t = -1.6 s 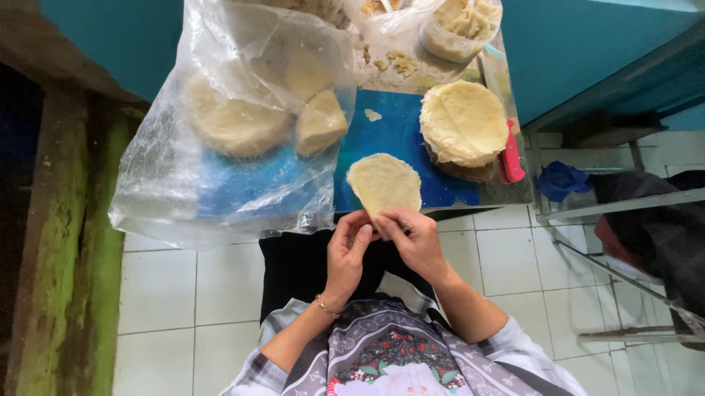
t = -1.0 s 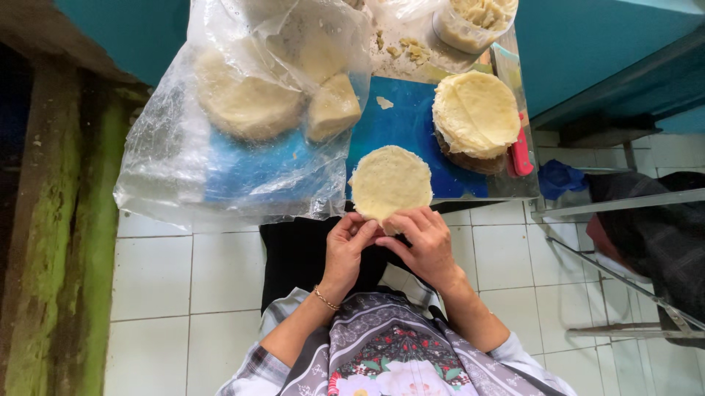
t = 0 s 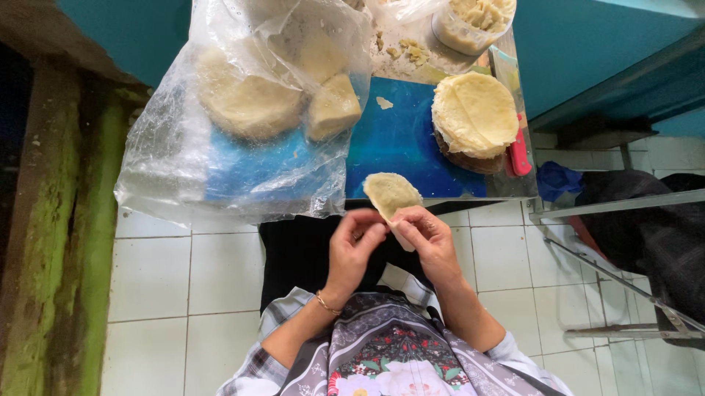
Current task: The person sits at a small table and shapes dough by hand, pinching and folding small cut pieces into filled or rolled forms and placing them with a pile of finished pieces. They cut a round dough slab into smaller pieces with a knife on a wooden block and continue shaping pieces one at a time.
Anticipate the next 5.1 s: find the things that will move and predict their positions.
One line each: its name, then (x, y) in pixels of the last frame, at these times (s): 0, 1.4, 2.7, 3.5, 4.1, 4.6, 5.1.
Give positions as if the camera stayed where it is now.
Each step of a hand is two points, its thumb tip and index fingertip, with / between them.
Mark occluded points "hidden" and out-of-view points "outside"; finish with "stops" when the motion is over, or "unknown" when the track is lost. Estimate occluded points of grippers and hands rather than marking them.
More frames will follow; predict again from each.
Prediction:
thin yellowish dough wrapper: (393, 201) (383, 235) (386, 232) (380, 236) (380, 233) (369, 230) (370, 227)
left hand: (382, 228)/(383, 217) (370, 220)/(375, 207) (374, 236)/(379, 232) (377, 244)/(381, 241) (374, 240)/(374, 238) (368, 239)/(368, 241) (374, 236)/(369, 225)
right hand: (402, 226)/(398, 222) (390, 242)/(387, 243) (394, 231)/(398, 226) (391, 240)/(391, 234) (394, 232)/(391, 229) (394, 234)/(386, 228) (377, 246)/(383, 237)

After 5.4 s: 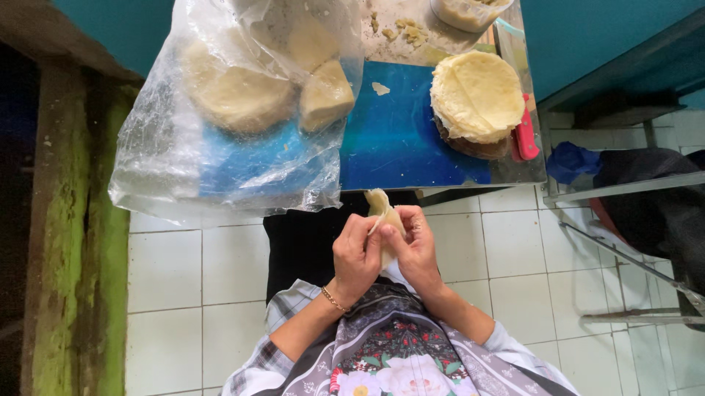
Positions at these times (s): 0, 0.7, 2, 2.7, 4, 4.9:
thin yellowish dough wrapper: (384, 220) (387, 229) (361, 238) (364, 247) (486, 75) (478, 87)
thin pale dough wrapper with a small hole: hidden (402, 232) (417, 223) (402, 159) (402, 159) (398, 166)
left hand: (381, 222)/(379, 221) (373, 226)/(373, 217) (341, 230)/(338, 229) (354, 231)/(365, 228) (392, 227)/(396, 225) (385, 202)/(388, 206)
right hand: (388, 227)/(392, 215) (421, 233)/(417, 224) (430, 206)/(434, 207) (416, 216)/(391, 181) (489, 97)/(486, 99) (399, 215)/(400, 190)

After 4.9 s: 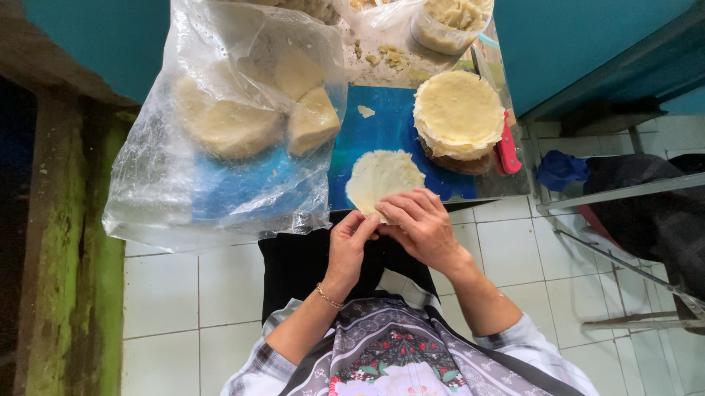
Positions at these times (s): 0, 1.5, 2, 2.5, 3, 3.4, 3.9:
thin pale dough wrapper with a small hole: (386, 184) (501, 169) (456, 106) (456, 111) hidden hidden hidden
stack of dough wrappers: (458, 114) (458, 114) (458, 114) (458, 114) (427, 132) (419, 160) (401, 144)
round wooden block: (457, 156) (457, 156) (457, 156) (457, 156) (435, 166) (425, 193) (405, 178)
left hand: (375, 218)/(378, 221) (346, 253)/(352, 249) (356, 242)/(362, 240) (414, 153)/(400, 128) (392, 163)/(372, 141) (393, 180)/(376, 171) (375, 151)/(362, 143)
right hand: (389, 231)/(388, 207) (521, 160)/(525, 154) (453, 141)/(447, 124) (506, 123)/(513, 102) (459, 145)/(469, 125) (437, 156)/(451, 148) (418, 146)/(435, 146)

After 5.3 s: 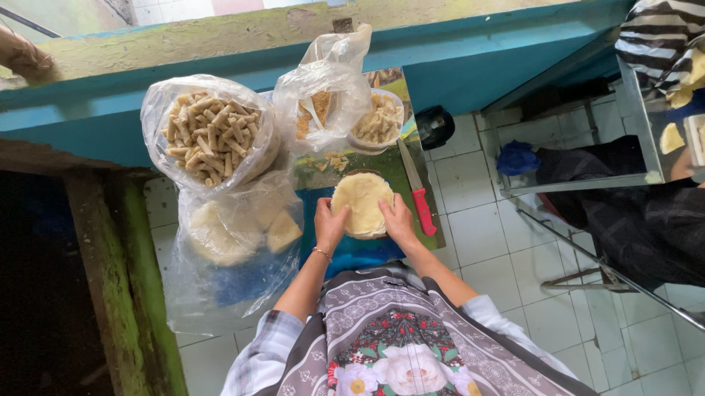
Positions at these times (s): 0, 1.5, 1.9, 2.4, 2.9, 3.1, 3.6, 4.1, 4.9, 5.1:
round wooden block: (363, 209) (360, 194) hidden hidden hidden hidden hidden hidden hidden hidden
red-handled knife: (418, 189) (419, 202) (406, 207) (371, 212) (370, 212) (368, 210) (366, 208) (373, 220) (394, 249) (407, 260)
left hand: (349, 203)/(333, 199) (386, 229)/(388, 199) (380, 243)/(381, 210) (328, 189)/(329, 179) (347, 199)/(368, 185) (346, 206)/(368, 188) (345, 203)/(366, 184) (377, 204)/(382, 183) stops
right hand: (378, 197)/(386, 192) (420, 212)/(426, 201) (403, 223)/(408, 209) (375, 227)/(385, 224) (372, 225)/(382, 224) (368, 218)/(377, 218) (369, 222)/(379, 222) (372, 228)/(382, 225) (402, 272)/(413, 269) (418, 285)/(430, 282)

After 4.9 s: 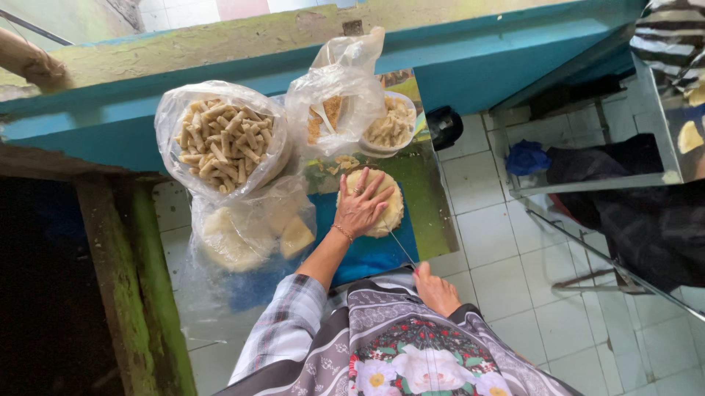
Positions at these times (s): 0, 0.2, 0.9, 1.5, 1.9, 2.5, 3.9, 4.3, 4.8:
red-handled knife: (407, 254) (419, 264) (383, 215) (380, 217) (382, 216) (374, 201) (394, 228) (408, 249) (433, 208)
left hand: (386, 202)/(392, 186) (384, 206)/(391, 189) (365, 196)/(349, 173) (366, 196)/(348, 174) (367, 196)/(349, 174) (367, 193)/(348, 171) (368, 193)/(349, 172) (367, 194)/(348, 172) (362, 191)/(343, 178)
right hand: (414, 276)/(425, 273) (431, 290)/(443, 287) (386, 233)/(396, 231) (386, 235)/(397, 233) (389, 234)/(400, 233) (379, 215)/(389, 212) (398, 246)/(410, 242) (412, 266)/(423, 260) (430, 225)/(445, 212)

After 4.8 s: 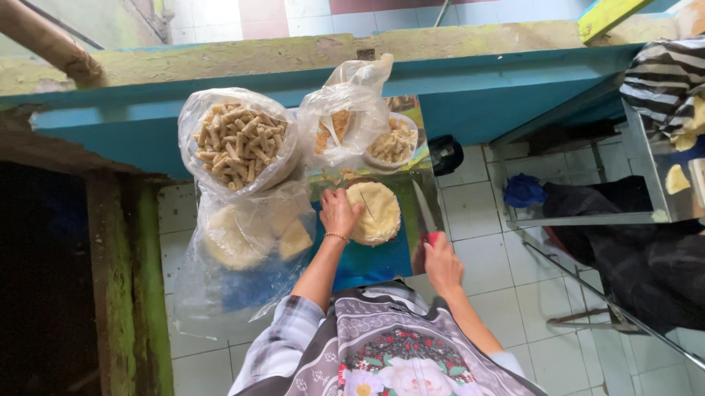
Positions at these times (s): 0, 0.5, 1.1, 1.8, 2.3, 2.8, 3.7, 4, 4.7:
stack of dough wrappers: (370, 212) (369, 213) (389, 213) (393, 215) (383, 221) (369, 211) stops
half-round stack of dough wrappers: hidden hidden (354, 227) (344, 260) (337, 264) stops
red-handled knife: (430, 227) (427, 230) (424, 235) (424, 235) (424, 235) (424, 235) (383, 229) (378, 227) (375, 228)
left hand: (362, 207)/(345, 192) (363, 201)/(345, 185) (354, 219)/(345, 204) (336, 257)/(320, 254) (380, 253)/(359, 209) (355, 209)/(345, 202) (352, 214)/(340, 208) (351, 215)/(339, 209) (359, 224)/(382, 205)
right hand: (426, 245)/(441, 234) (366, 201)/(361, 173) (375, 207)/(369, 185) (391, 209)/(394, 189) (390, 226)/(395, 209) (378, 201)/(387, 193) (386, 249)/(394, 237) (379, 247)/(386, 240) (375, 244)/(384, 242)

